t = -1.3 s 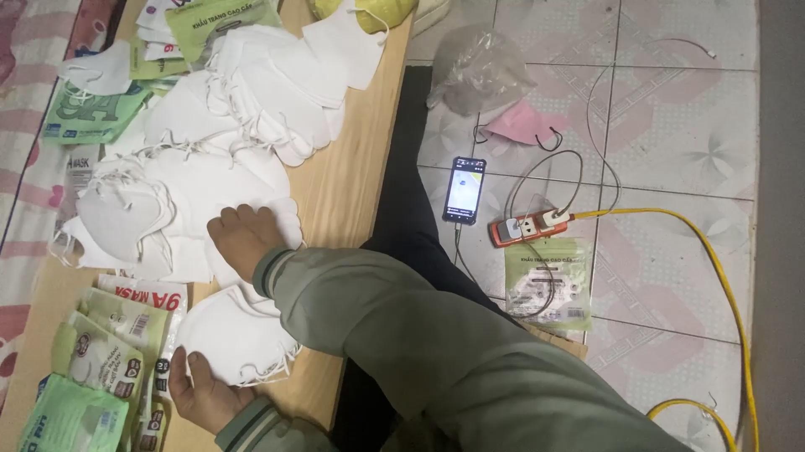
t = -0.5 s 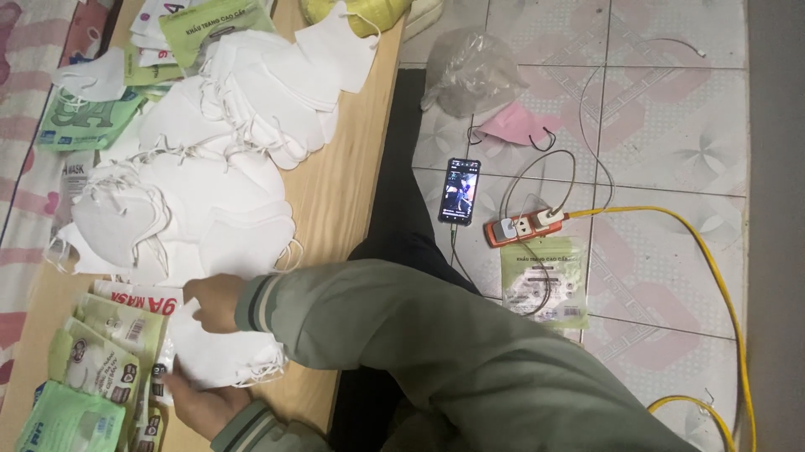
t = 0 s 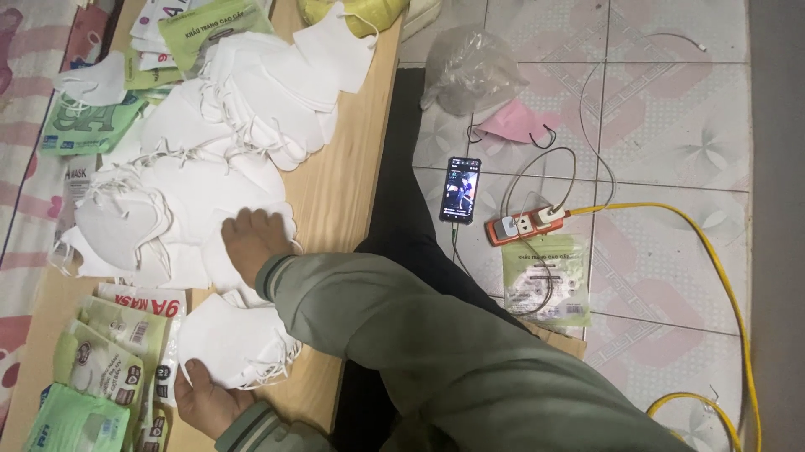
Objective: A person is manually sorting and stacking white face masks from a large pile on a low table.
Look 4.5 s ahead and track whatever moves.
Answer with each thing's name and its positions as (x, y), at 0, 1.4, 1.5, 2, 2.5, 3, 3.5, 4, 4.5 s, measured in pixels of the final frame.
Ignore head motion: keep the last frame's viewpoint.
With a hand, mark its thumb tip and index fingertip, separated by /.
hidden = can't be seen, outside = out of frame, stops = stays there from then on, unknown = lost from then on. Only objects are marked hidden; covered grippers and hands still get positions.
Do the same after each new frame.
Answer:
white face mask: (245, 245) (235, 337) (233, 338) (236, 338) (235, 337) hidden hidden hidden hidden
white face mask: hidden (243, 254) (243, 253) (242, 254) (241, 255) (178, 325) (222, 348) (224, 334) (217, 340)
left hand: (191, 366)/(185, 352) (192, 365)/(186, 356) (192, 365)/(184, 355) (192, 364)/(185, 354) (192, 363)/(187, 352) (164, 377)/(183, 356) (185, 370)/(181, 358) (185, 370)/(179, 368) (175, 379)/(167, 374)
right hand: (252, 250)/(241, 232) (241, 250)/(234, 246) (247, 252)/(241, 251) (247, 253)/(238, 244) (247, 262)/(242, 264) (201, 301)/(192, 304) (210, 329)/(215, 321) (255, 260)/(242, 245) (254, 255)/(245, 244)

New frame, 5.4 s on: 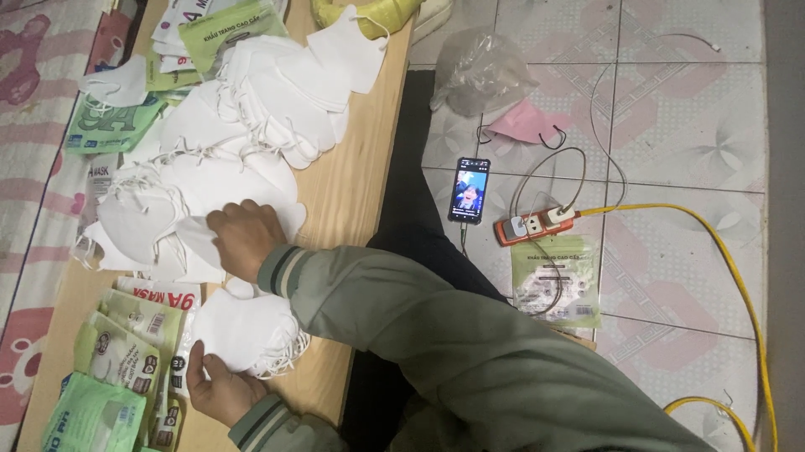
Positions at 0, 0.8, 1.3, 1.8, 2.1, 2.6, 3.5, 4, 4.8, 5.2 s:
stack of white face masks: (247, 331) (243, 334) (253, 324) (243, 334) (237, 337) (236, 340) (220, 377) (252, 333) (270, 336) (250, 347)
white face mask: (220, 239) (235, 329) (247, 321) (238, 330) (231, 334) (225, 338) (213, 375) (244, 332) (264, 337) hidden
white face mask: hidden hidden hidden hidden hidden hidden hidden (242, 205) (229, 262) (240, 354)
left hand: (211, 359)/(197, 343) (200, 355)/(205, 350) (197, 352)/(197, 338) (194, 365)/(187, 341) (183, 374)/(211, 376) (183, 377)/(190, 361) (200, 386)/(152, 391) (204, 365)/(186, 356) (197, 364)/(219, 342) (205, 385)/(201, 382)
right hand: (222, 240)/(216, 227) (227, 309)/(233, 296) (224, 276)/(225, 272) (231, 285)/(218, 286) (234, 301)/(212, 280) (212, 303)/(207, 297) (109, 328)/(93, 308) (234, 199)/(229, 179) (260, 258)/(263, 234) (262, 351)/(261, 329)

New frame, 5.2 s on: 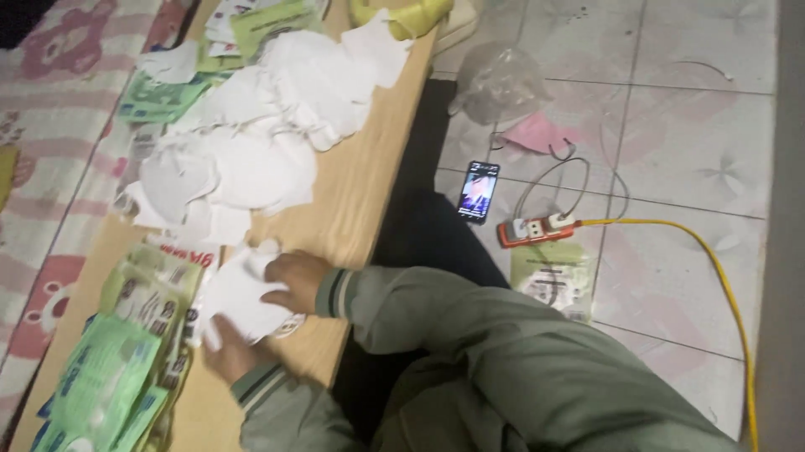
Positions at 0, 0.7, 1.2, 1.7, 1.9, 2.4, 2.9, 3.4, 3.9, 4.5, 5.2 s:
stack of white face masks: (255, 295) (242, 231) (244, 224) (242, 223) (244, 218) (258, 169) (256, 173) (245, 170) stops
white face mask: (245, 298) (241, 325) (255, 320) (261, 315) (263, 314) (270, 303) (274, 291) (279, 294) (279, 293) (283, 290) hidden
white face mask: hidden hidden hidden hidden hidden hidden hidden (283, 185) (283, 186) (274, 270) (280, 284)
left hand: (211, 319)/(207, 319) (206, 340)/(202, 334) (220, 328)/(218, 318) (225, 323)/(222, 314) (228, 324)/(225, 315) (235, 310)/(220, 300) (239, 300)/(215, 293) (246, 303)/(206, 300) (244, 303)/(212, 297) (216, 302)/(217, 288) (237, 295)/(220, 288)
right hand: (266, 297)/(268, 278) (291, 258)/(264, 242) (271, 239)/(254, 227) (271, 262)/(257, 202) (279, 254)/(266, 198) (285, 195)/(292, 138) (297, 182)/(281, 150) (312, 191)/(295, 146) (310, 179)/(293, 161) (287, 245)/(291, 229) (307, 207)/(303, 198)

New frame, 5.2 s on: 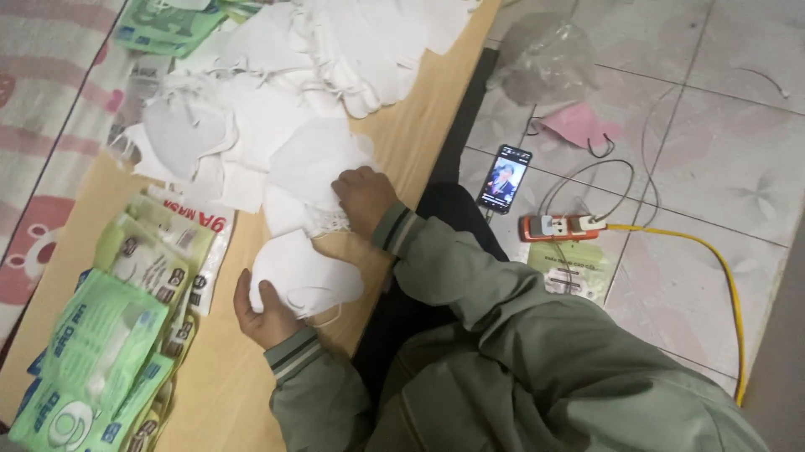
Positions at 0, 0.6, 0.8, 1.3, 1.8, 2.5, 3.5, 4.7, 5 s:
white face mask: (302, 274) (297, 294) hidden hidden hidden hidden hidden hidden hidden
white face mask: (314, 166) (292, 250) (288, 264) (299, 264) hidden hidden hidden hidden hidden
white face mask: hidden (327, 169) (327, 169) (314, 162) (292, 257) (295, 266) (298, 270) (299, 269) (299, 277)
white face mask: hidden hidden hidden hidden (321, 172) (321, 172) (309, 167) (316, 164) (304, 214)
left hand: (259, 283)/(241, 274) (232, 289)/(255, 272) (256, 281)/(255, 275) (262, 284)/(251, 273) (238, 281)/(260, 267) (256, 283)/(244, 275) (260, 284)/(254, 276) (264, 281)/(251, 273) (256, 277)/(256, 271)
right hand: (340, 197)/(335, 185) (305, 274)/(303, 263) (309, 293)/(309, 283) (332, 194)/(321, 169) (305, 241)/(307, 237) (327, 219)/(323, 201) (329, 202)/(325, 192) (335, 198)/(332, 192) (311, 247)/(308, 240)

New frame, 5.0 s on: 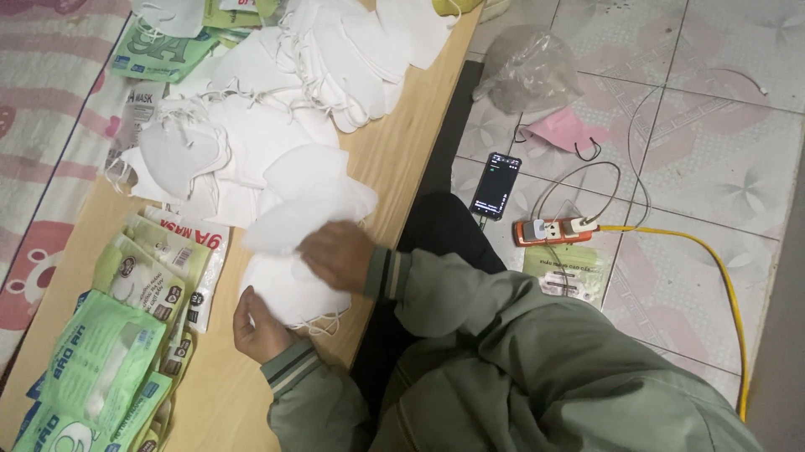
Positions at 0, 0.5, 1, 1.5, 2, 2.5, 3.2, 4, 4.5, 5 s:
white face mask: (296, 226) (286, 279) (294, 279) (295, 279) (296, 279) (297, 279) hidden hidden hidden hidden
white face mask: (317, 178) (317, 178) (317, 178) (312, 184) (311, 198) (315, 193) (287, 282) (288, 280) hidden hidden
white face mask: hidden hidden hidden hidden hidden hidden (322, 193) (312, 190) (287, 258) (289, 275)
left hand: (250, 291)/(250, 285) (256, 296)/(248, 293) (258, 300)/(249, 288) (258, 297)/(250, 288) (255, 297)/(247, 291) (257, 295)/(250, 288) (254, 293)/(252, 291) (251, 295)/(227, 296) (241, 300)/(248, 293) (254, 297)/(227, 288)
right hand: (304, 259)/(301, 251) (297, 294)/(297, 281) (333, 224)/(322, 203) (324, 228)/(326, 220) (336, 202)/(333, 182) (331, 184)/(328, 171) (293, 261)/(289, 245) (334, 185)/(330, 156) (301, 230)/(303, 213) (300, 233)/(297, 213)

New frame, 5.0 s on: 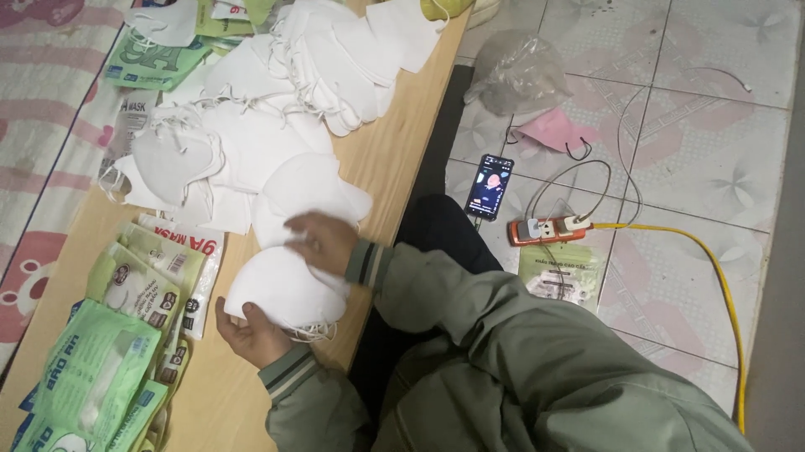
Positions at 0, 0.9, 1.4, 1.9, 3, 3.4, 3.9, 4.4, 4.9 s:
white face mask: (314, 188) (314, 188) (299, 193) (283, 276) (296, 290) hidden hidden hidden hidden
white face mask: hidden hidden hidden (313, 193) (301, 199) (289, 294) (292, 292) stops
left hand: (248, 309)/(221, 301) (254, 306)/(242, 294) (255, 305)/(244, 293) (232, 302)/(244, 288) (258, 304)/(245, 294) (225, 313)/(250, 294) (254, 303)/(240, 292) (259, 303)/(249, 292) (260, 303)/(252, 292)
right hand: (293, 244)/(290, 224) (321, 200)/(315, 153) (311, 192)/(305, 172) (291, 251)/(295, 238) (302, 182)/(296, 168) (285, 264)/(283, 254) (278, 258)/(278, 237) (301, 206)/(300, 156) (303, 201)/(304, 168)

